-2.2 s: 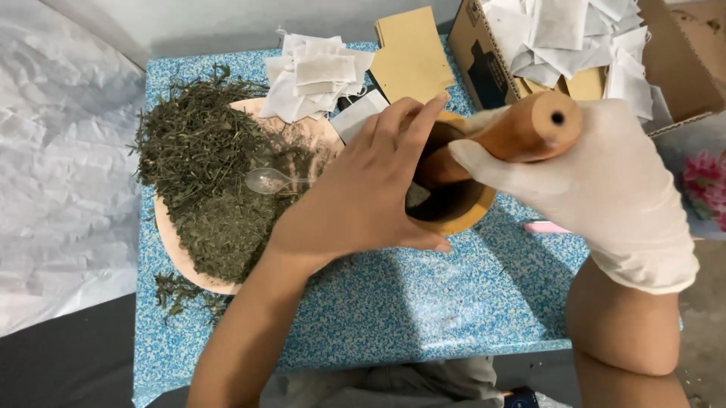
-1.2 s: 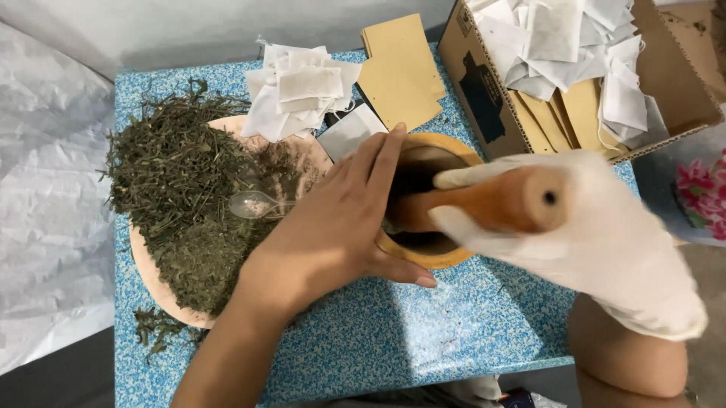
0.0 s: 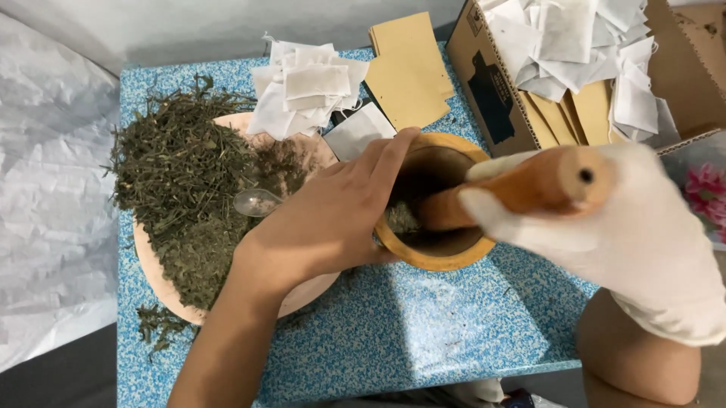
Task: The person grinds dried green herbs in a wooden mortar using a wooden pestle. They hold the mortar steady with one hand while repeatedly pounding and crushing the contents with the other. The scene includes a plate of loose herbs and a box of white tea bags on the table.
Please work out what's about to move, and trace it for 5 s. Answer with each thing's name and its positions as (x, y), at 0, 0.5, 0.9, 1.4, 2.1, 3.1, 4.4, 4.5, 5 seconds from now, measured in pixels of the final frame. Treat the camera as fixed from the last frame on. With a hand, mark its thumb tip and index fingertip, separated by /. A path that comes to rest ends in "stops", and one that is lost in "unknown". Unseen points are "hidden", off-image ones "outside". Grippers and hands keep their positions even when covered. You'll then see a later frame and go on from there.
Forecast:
wooden pestle: (513, 190) (502, 195) (492, 201) (465, 225) (476, 206) (482, 227) (507, 194) (496, 185) (477, 218)
left hand: (414, 260)/(416, 134) (411, 254)/(416, 133) (411, 254)/(415, 134) (411, 259)/(416, 133) (414, 256)/(417, 131) (400, 259)/(415, 134) stops
right hand: (465, 217)/(533, 234) (462, 217)/(481, 168) (450, 231)/(461, 178) (435, 254)/(434, 189) (446, 232)/(449, 166) (443, 253)/(437, 206) (461, 219)/(468, 186) (456, 213)/(468, 169) (447, 254)/(432, 189)

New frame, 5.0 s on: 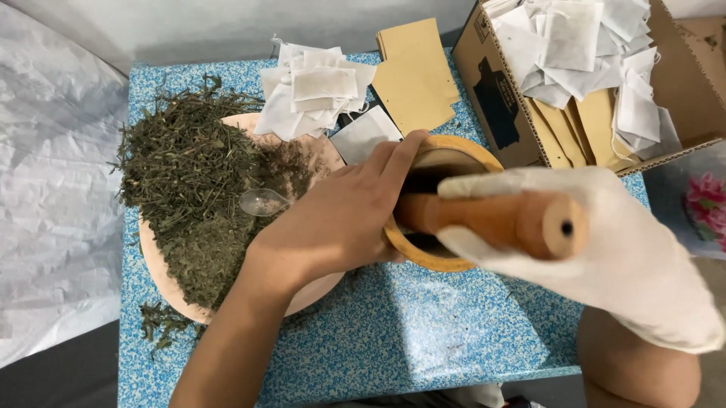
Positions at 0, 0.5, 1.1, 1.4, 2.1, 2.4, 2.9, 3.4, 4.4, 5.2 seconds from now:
wooden pestle: (488, 219) (505, 220) (484, 193) (527, 195) (501, 210) (493, 201) (496, 209) (524, 192) (526, 174) (535, 199)
left hand: (406, 262)/(423, 135) (410, 261)/(424, 136) (412, 255)/(426, 134) (409, 261)/(422, 133) (411, 259)/(421, 132) (412, 254)/(423, 134) (410, 258)/(422, 134) (414, 259)/(427, 137) (421, 255)/(428, 136) (417, 259)/(426, 135)
right hand: (457, 254)/(443, 190) (469, 251)/(459, 201) (448, 221)/(454, 178) (476, 214)/(484, 175) (460, 229)/(456, 187) (453, 216)/(444, 197) (456, 225)/(448, 192) (479, 213)/(477, 189) (481, 200)/(476, 162) (494, 228)/(489, 184)

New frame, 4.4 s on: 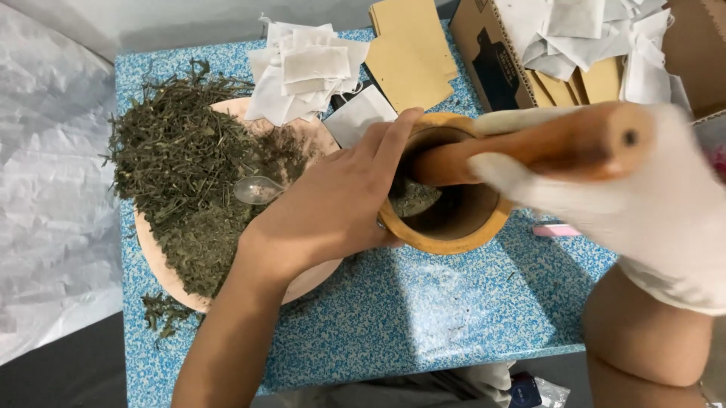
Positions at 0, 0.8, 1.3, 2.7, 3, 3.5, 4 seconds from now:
wooden pestle: (524, 151) (534, 177) (533, 176) (491, 158) (538, 131) (514, 121) (514, 146)
right hand: (476, 180)/(472, 140) (492, 209)/(487, 163) (484, 199)/(491, 155) (454, 184)/(482, 145) (496, 148)/(538, 128) (492, 123)/(587, 36) (473, 158)/(566, 76)

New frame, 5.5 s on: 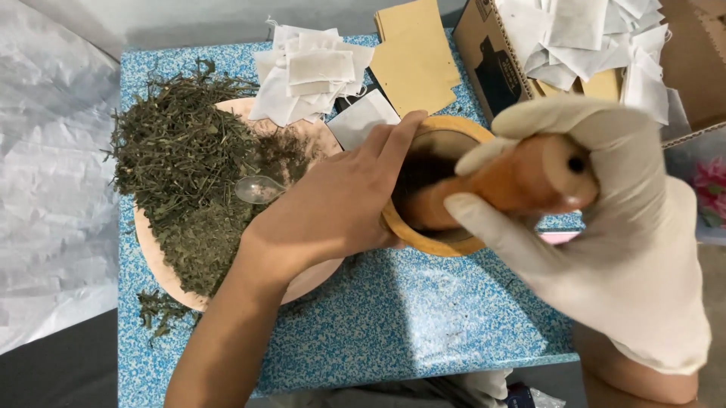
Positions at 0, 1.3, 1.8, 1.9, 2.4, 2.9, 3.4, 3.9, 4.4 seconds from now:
wooden pestle: (499, 186) (532, 154) (532, 165) (519, 185) (525, 161) (519, 183) (528, 176) (542, 152) (538, 165)
right hand: (459, 198)/(514, 116) (494, 161)/(556, 105) (487, 182)/(548, 122) (484, 186)/(536, 137) (479, 186)/(511, 136) (477, 197)/(505, 147) (482, 182)/(547, 117) (494, 174)/(557, 109) (502, 183)/(581, 99)

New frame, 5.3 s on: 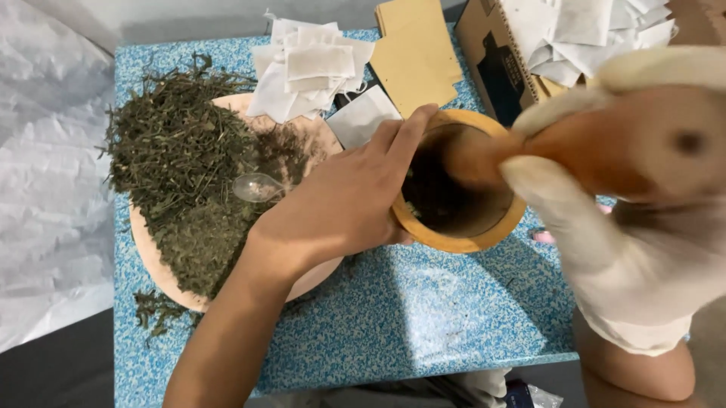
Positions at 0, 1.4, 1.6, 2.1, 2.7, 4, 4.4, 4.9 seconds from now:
wooden pestle: (567, 152) (556, 161) (556, 150) (562, 141) (539, 117) (495, 181) (528, 197) (509, 220)
wooden mortar: (458, 181) (466, 180) (466, 179) (466, 179) (468, 175) (448, 210) stops
left hand: (410, 234)/(437, 110) (410, 225)/(440, 103) (416, 225)/(441, 102) (418, 227)/(440, 103) (418, 231)/(444, 100) (452, 272)/(390, 169) (462, 265)/(395, 201) (448, 255)/(392, 205)
right hand: (518, 173)/(612, 80) (537, 174)/(588, 92) (513, 161)/(595, 82) (539, 162)/(602, 79) (486, 133)/(560, 56) (486, 189)/(504, 132) (506, 211)/(550, 145) (465, 240)/(472, 190)

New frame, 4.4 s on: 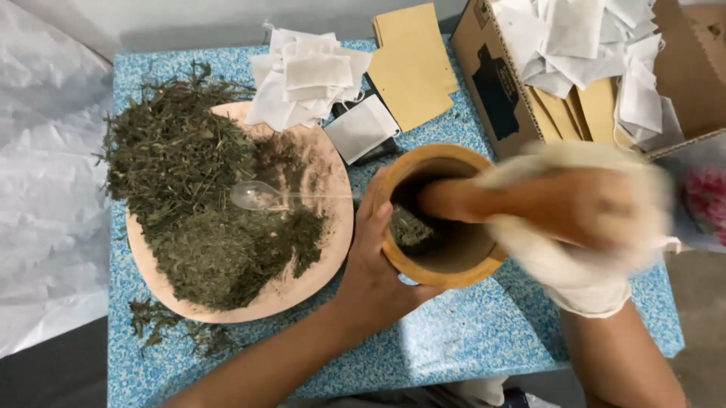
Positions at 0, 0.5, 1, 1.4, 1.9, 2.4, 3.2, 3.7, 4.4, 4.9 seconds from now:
wooden pestle: (522, 204) (504, 227) (550, 224) (504, 206) (500, 216) (512, 206) (520, 233) (504, 214) (488, 231) (476, 249)
left hand: (458, 270)/(391, 208) (444, 261)/(388, 212) (448, 263)/(391, 213) (445, 259)/(391, 214) (444, 260)/(393, 213) (440, 263)/(391, 212) (444, 267)/(398, 215) (438, 268)/(401, 217) (447, 264)/(397, 220) (444, 262)/(395, 214)
right hand: (501, 218)/(543, 153) (461, 247)/(467, 197) (498, 231)/(490, 206) (456, 219)/(460, 188) (460, 233)/(526, 183) (489, 232)/(481, 179) (558, 210)/(592, 238) (503, 219)/(504, 228) (515, 210)/(531, 210) (550, 262)/(448, 223)

